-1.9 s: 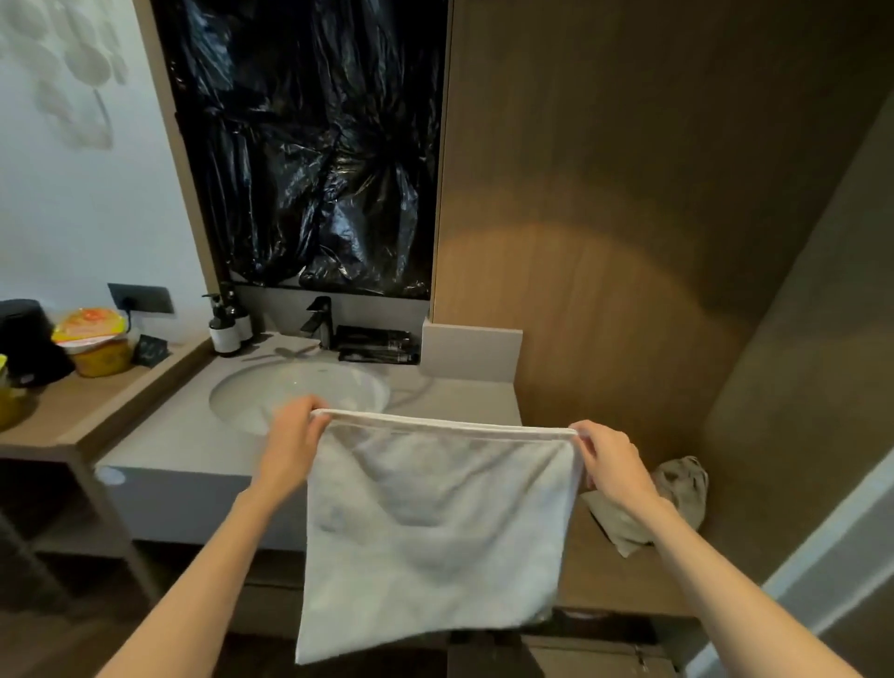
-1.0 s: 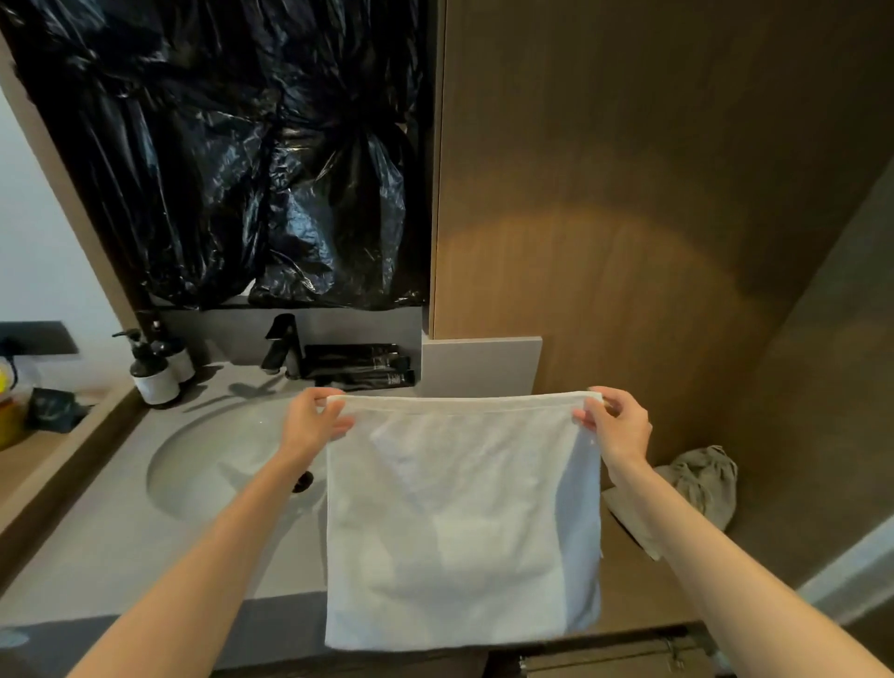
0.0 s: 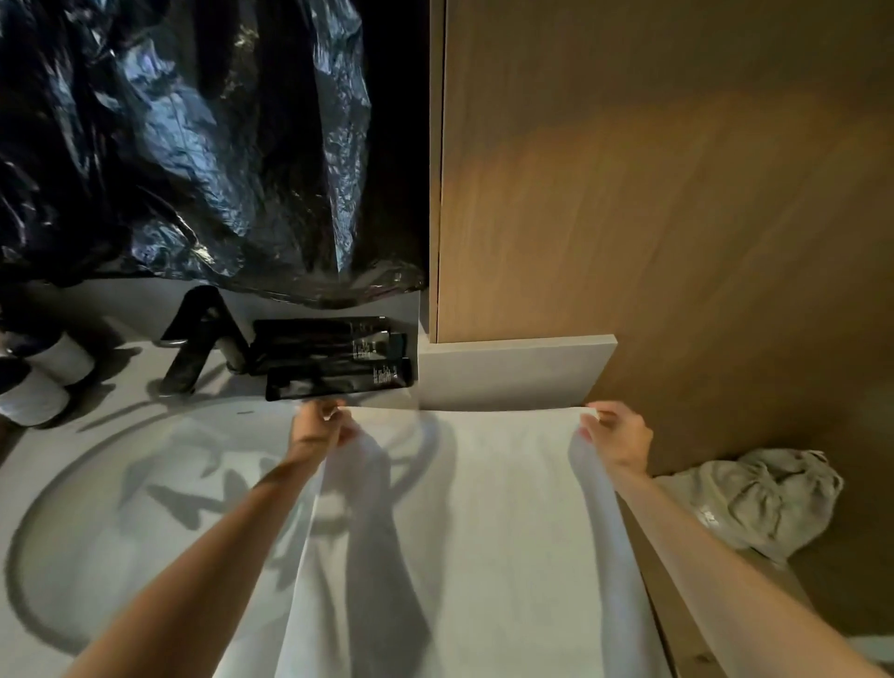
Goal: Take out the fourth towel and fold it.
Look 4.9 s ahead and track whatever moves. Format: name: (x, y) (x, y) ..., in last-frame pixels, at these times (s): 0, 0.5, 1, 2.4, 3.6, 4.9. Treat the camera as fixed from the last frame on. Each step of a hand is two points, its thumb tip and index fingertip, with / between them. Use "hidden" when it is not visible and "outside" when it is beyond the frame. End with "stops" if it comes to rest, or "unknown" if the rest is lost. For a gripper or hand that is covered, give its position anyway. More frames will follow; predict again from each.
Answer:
white hand towel: (468, 552) (470, 539) (480, 543) (473, 582) (472, 612) outside
left hand: (342, 415)/(344, 411) (451, 450)/(457, 425) (427, 470)/(420, 428) (367, 600)/(352, 536) outside/(358, 670) outside
right hand: (585, 419)/(587, 413) (484, 458)/(475, 431) (542, 455)/(546, 418) (594, 562)/(593, 510) outside outside

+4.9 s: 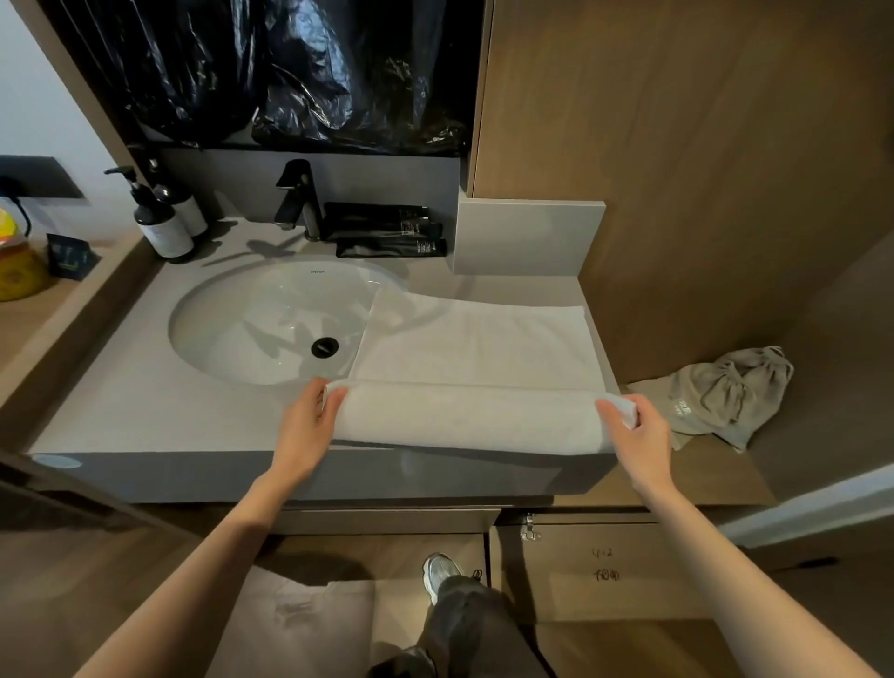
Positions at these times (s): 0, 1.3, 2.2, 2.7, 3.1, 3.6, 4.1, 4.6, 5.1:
white hand towel: (478, 377) (479, 367) (480, 366) (479, 374) (475, 395) (480, 376) (482, 364) stops
left hand: (341, 388)/(337, 401) (355, 378)/(353, 381) (469, 397)/(465, 368) (425, 419)/(424, 384) (367, 458)/(418, 412) (360, 374)/(358, 373) (372, 322)/(360, 329) (372, 325)/(361, 338) (443, 349)/(445, 326)
right hand: (599, 400)/(607, 405) (606, 402)/(606, 406) (478, 396)/(479, 371) (523, 436)/(530, 388) (576, 466)/(540, 416) (598, 399)/(606, 389) (592, 349)/(604, 357) (591, 344)/(602, 358) (497, 346)/(499, 322)

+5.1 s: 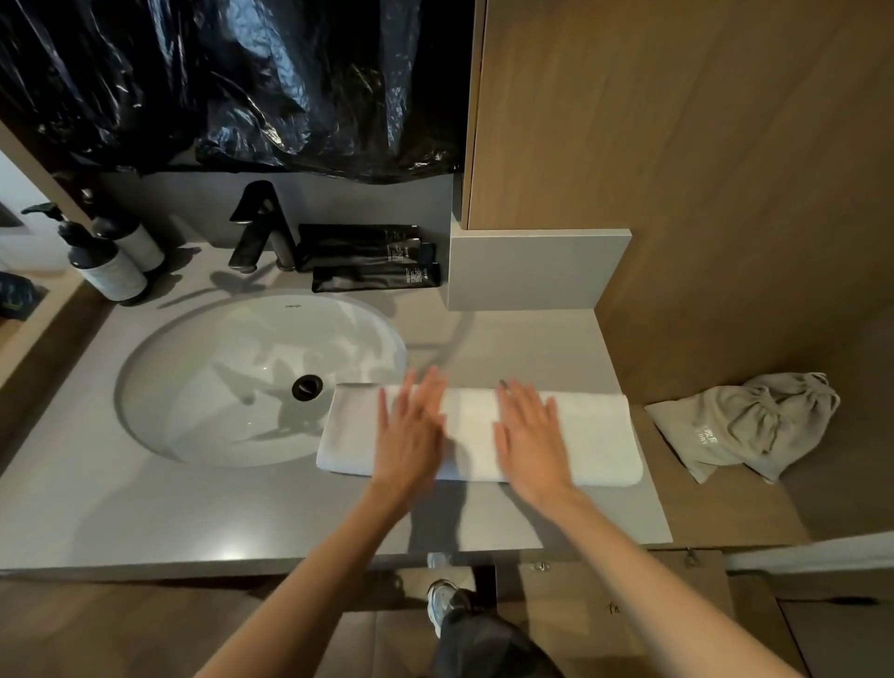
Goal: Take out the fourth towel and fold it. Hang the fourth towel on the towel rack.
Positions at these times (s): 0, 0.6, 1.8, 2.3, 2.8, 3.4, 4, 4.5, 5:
white hand towel: (478, 435) (476, 435) (482, 480) (474, 482) (474, 502) (478, 541) outside hidden hidden
left hand: (435, 422)/(438, 387) (417, 432)/(402, 391) (384, 496)/(373, 473) (401, 478)/(390, 429) (398, 499)/(384, 454) (460, 530)/(427, 438) unknown
right hand: (499, 417)/(502, 382) (528, 418)/(533, 384) (421, 473)/(423, 427) (547, 457)/(550, 414) (572, 478)/(611, 436) (609, 488)/(648, 426) unknown

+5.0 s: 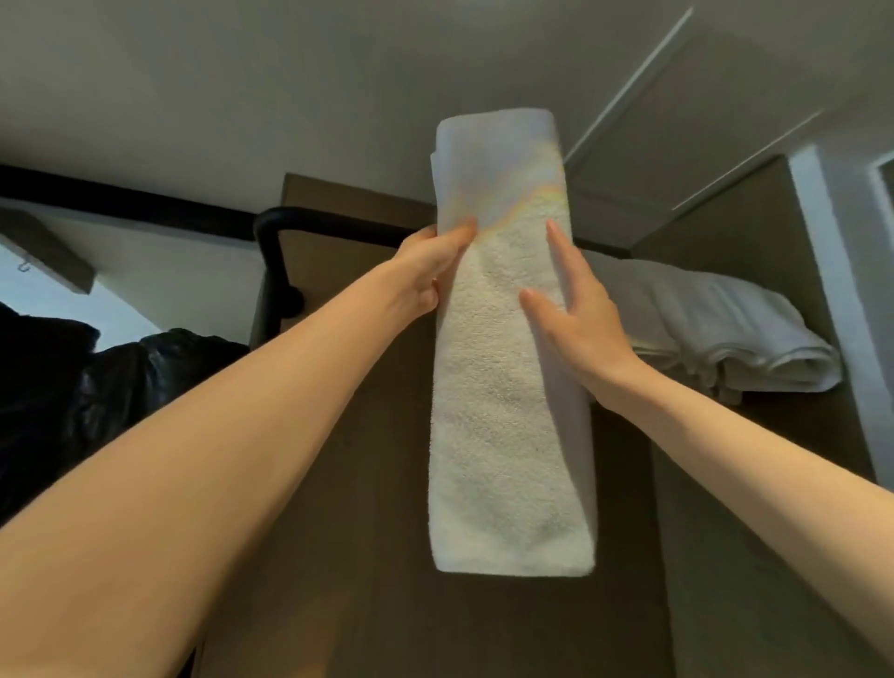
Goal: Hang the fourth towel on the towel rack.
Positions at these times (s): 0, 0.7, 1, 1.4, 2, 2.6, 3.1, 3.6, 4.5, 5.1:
white hand towel: (506, 350) (468, 285) (447, 307) (455, 305) (452, 302) (496, 305) (484, 305) (489, 309) (542, 310) (542, 310)
left hand: (483, 220)/(473, 232) (454, 279)/(439, 271) (456, 275)/(451, 280) (434, 303)/(382, 258) (451, 322)/(441, 298) (496, 332)/(490, 316) (510, 316)/(499, 300) (487, 333)/(478, 308) (487, 393)/(454, 345) (488, 579)/(463, 470)
right hand: (523, 284)/(550, 217) (478, 216)/(483, 203) (443, 232)/(439, 221) (447, 237)/(441, 215) (485, 358)/(454, 295) (538, 347)/(495, 298) (530, 292)/(512, 262) (511, 275)/(530, 236) (589, 397)/(585, 328) (647, 602)/(625, 486)

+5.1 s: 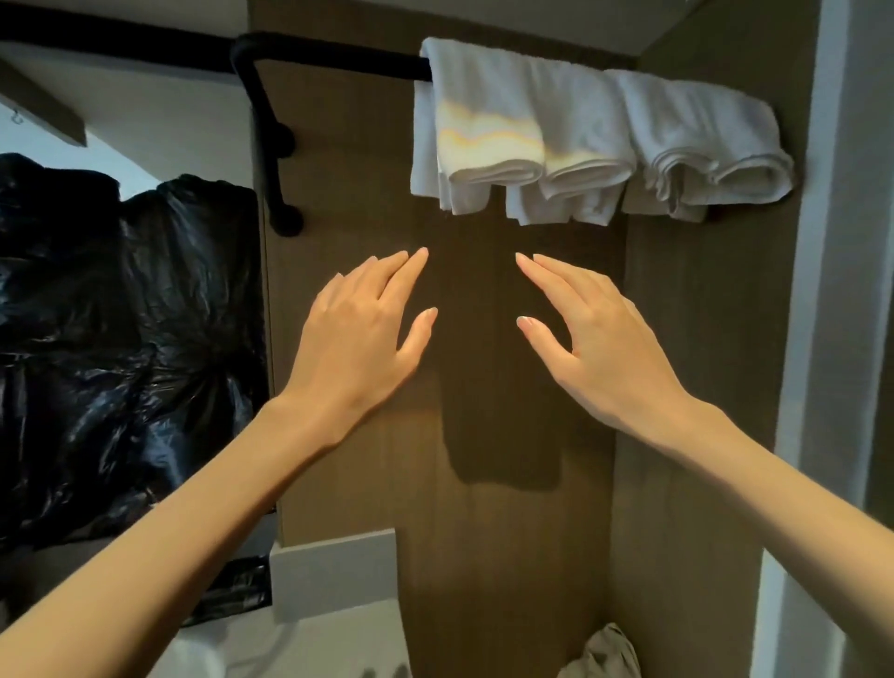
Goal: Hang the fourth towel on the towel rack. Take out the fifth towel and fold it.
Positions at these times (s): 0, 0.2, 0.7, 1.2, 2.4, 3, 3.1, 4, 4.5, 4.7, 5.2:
left hand: (428, 307)/(416, 249) (423, 400)/(416, 338) outside/(464, 637) outside outside outside outside outside outside outside outside
right hand: (522, 315)/(522, 253) (518, 411)/(519, 349) outside/(550, 667) outside outside outside outside outside outside outside outside

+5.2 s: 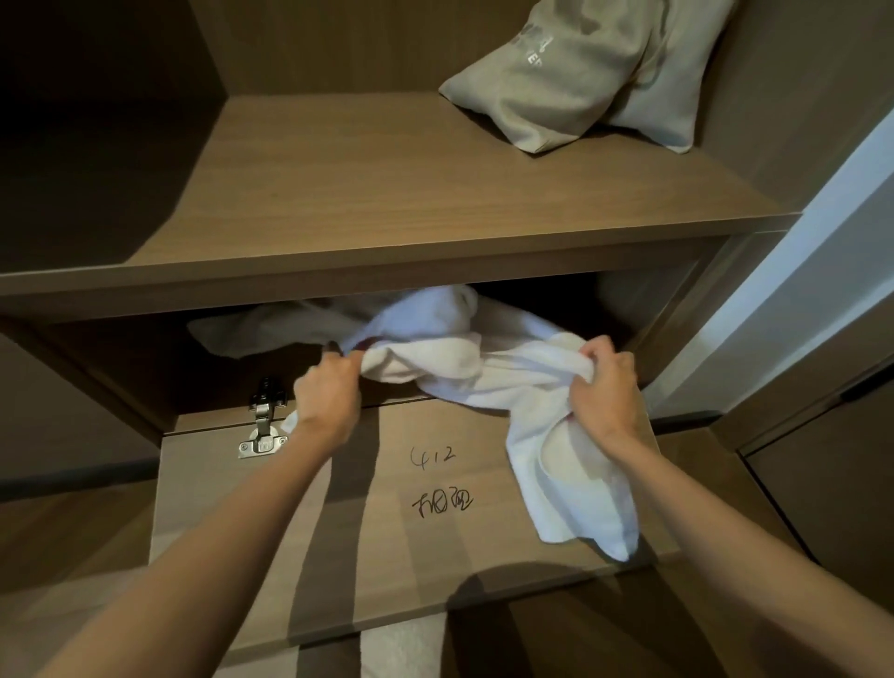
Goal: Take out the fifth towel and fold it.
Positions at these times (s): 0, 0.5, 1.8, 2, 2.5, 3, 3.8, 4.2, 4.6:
white hand towel: (405, 347) (390, 410) (76, 240) hidden hidden hidden hidden hidden hidden
white crumpled towel: (562, 426) (566, 449) (552, 225) (552, 225) (552, 225) (552, 225) (552, 225) (552, 225) hidden
left hand: (341, 377)/(352, 355) (482, 430)/(485, 336) (293, 228)/(202, 167) unknown
right hand: (581, 374)/(581, 356) (516, 398)/(521, 350) (358, 260)/(330, 246) unknown

